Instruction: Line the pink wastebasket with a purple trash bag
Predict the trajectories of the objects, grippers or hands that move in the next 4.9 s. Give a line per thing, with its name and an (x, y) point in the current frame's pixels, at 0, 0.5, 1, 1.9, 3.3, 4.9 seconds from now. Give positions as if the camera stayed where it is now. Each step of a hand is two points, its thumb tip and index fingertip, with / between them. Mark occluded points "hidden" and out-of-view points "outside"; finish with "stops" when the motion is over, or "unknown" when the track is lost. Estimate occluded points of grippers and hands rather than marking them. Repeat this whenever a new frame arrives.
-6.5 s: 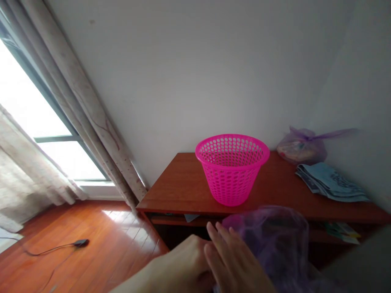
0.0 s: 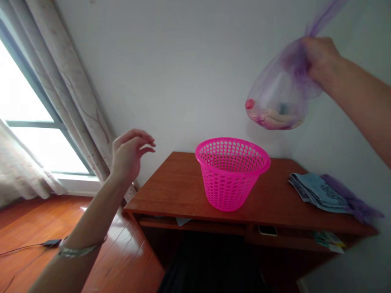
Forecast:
purple bag filled with trash: (281, 94) (240, 151) (231, 163) (230, 163) (230, 158) (232, 168)
left hand: (150, 141)/(150, 139) (188, 148)/(191, 148) (224, 153)/(224, 155) (232, 152)/(236, 150) (227, 140)/(225, 136) (184, 159)/(192, 158)
right hand: (295, 51)/(292, 50) (240, 127)/(239, 130) (237, 149)/(241, 154) (239, 150)/(238, 149) (243, 146)/(240, 144) (295, 176)/(285, 172)

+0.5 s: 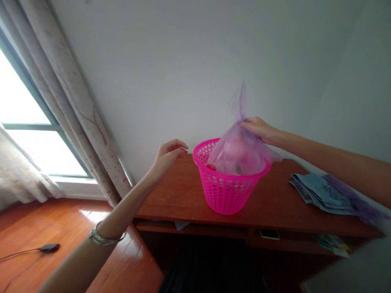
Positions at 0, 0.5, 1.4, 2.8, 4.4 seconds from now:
purple bag filled with trash: (239, 152) (230, 165) (229, 165) (229, 160) (231, 170)
left hand: (184, 150)/(188, 149) (223, 155)/(222, 156) (231, 153)/(235, 151) (225, 141)/(223, 137) (181, 162)/(189, 160)
right hand: (239, 127)/(238, 130) (236, 151)/(240, 155) (238, 151)/(238, 151) (243, 147)/(239, 145) (297, 178)/(286, 174)

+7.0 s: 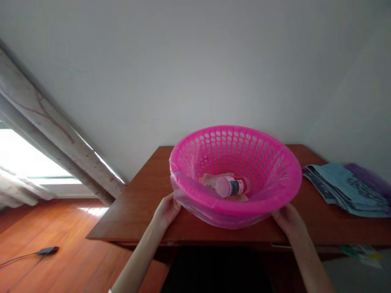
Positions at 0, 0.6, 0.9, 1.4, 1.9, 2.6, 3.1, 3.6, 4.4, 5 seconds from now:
purple bag filled with trash: (231, 183) (230, 189) (230, 191) (230, 190) (231, 189) (232, 188) (233, 191) (235, 196) (235, 191) (235, 157)
left hand: (176, 191)/(178, 182) (182, 211)/(179, 201) (186, 218)/(180, 207) (185, 216)/(184, 210) (181, 219)/(176, 208) (171, 221)/(174, 206) (171, 236)/(170, 207) (178, 229)/(178, 215) (149, 182)/(144, 159) (167, 129)/(163, 133)
right hand: (276, 196)/(276, 192) (270, 221)/(271, 211) (268, 224)/(270, 213) (274, 219)/(272, 213) (279, 220)/(279, 215) (292, 223)/(290, 213) (288, 227)/(288, 209) (300, 231)/(297, 227) (334, 186)/(340, 167) (290, 128)/(296, 136)

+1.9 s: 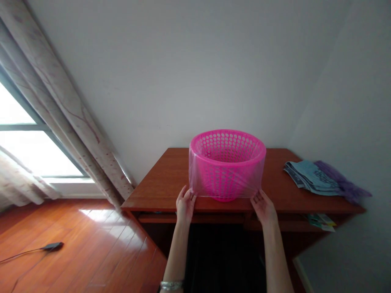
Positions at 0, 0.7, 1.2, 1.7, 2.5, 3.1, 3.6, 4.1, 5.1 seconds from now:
purple bag filled with trash: (226, 173) (227, 172) (227, 172) (229, 174) (226, 156) (229, 147) (227, 151) (226, 146) (228, 130)
left hand: (191, 192)/(187, 186) (184, 193)/(186, 184) (186, 197)/(184, 182) (190, 194)/(190, 186) (183, 151)/(180, 140) (186, 128)/(184, 130) (195, 119)/(194, 117) (196, 129)/(202, 123) (152, 85)/(158, 92)
right hand: (259, 192)/(260, 190) (268, 194)/(267, 188) (264, 194)/(266, 186) (270, 195)/(269, 193) (275, 154)/(278, 144) (263, 129)/(266, 134) unknown

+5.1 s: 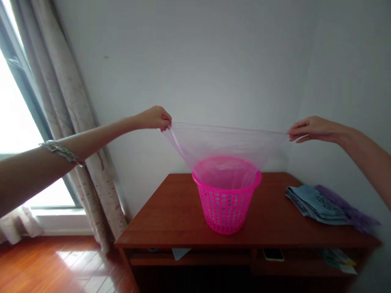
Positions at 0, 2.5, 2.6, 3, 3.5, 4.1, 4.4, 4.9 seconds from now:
purple bag filled with trash: (226, 159) (297, 201) (298, 213) (242, 235) (231, 203) (226, 209) (226, 210) (227, 213)
left hand: (164, 125)/(168, 130) (180, 1)/(211, 22) (184, 20)/(209, 34) (196, 134)/(198, 143) (201, 133)/(203, 135) (216, 144)/(216, 154) (232, 150)/(227, 159) (236, 154)/(233, 162)

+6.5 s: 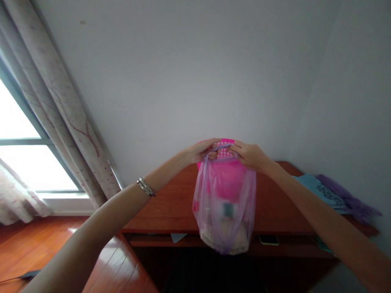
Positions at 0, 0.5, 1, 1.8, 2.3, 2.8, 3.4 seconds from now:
left hand: (223, 143)/(219, 151) (211, 134)/(213, 141) (218, 138)/(222, 147) (226, 149)/(218, 155) (218, 144)/(225, 156) (222, 147)/(217, 154) (200, 157)/(203, 156)
right hand: (231, 152)/(228, 153) (248, 139)/(244, 136) (247, 142)/(241, 139) (241, 150)/(232, 156) (230, 158)/(224, 159) (230, 165)/(220, 160) (273, 157)/(255, 153)

